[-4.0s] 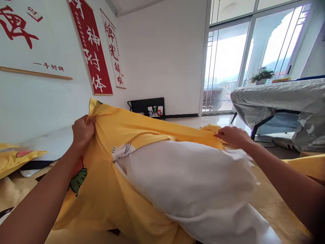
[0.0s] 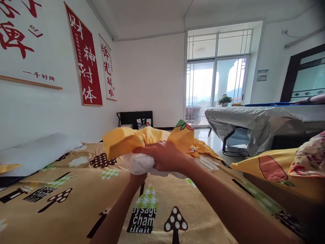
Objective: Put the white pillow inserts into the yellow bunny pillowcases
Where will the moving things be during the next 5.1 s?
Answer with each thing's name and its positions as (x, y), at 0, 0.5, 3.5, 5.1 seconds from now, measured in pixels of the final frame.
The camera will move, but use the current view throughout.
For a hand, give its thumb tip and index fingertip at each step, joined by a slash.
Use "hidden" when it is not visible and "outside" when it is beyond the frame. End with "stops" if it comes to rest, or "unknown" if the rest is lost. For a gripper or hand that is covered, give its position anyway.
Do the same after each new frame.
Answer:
yellow bunny pillowcase: (150, 139) (167, 166) (175, 177) (170, 161)
white pillow insert: (145, 163) (187, 200) (172, 221) (173, 185)
left hand: (149, 172)/(148, 165) (139, 204)/(145, 184) (125, 176)/(119, 181) (153, 185)/(156, 174)
right hand: (152, 163)/(137, 156) (160, 207)/(150, 198) (247, 183)/(251, 190) (203, 190)/(199, 187)

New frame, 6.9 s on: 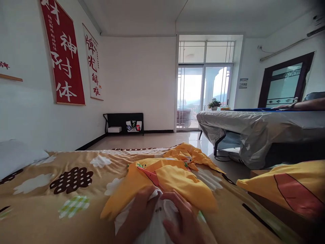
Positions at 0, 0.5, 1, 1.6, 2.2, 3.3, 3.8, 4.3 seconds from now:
yellow bunny pillowcase: (162, 182) (164, 184) (165, 187) (165, 189) (166, 183) (153, 173) (163, 187) (167, 184)
white pillow insert: (157, 220) (158, 224) (162, 232) (145, 238) (153, 228) (191, 206) (152, 240) (180, 239)
left hand: (158, 196)/(161, 202) (148, 195)/(150, 202) (159, 213)/(161, 215) (146, 213)/(148, 204) (133, 200)/(138, 191) (144, 192)/(147, 189) (152, 194)/(149, 197) (164, 206)/(162, 195)

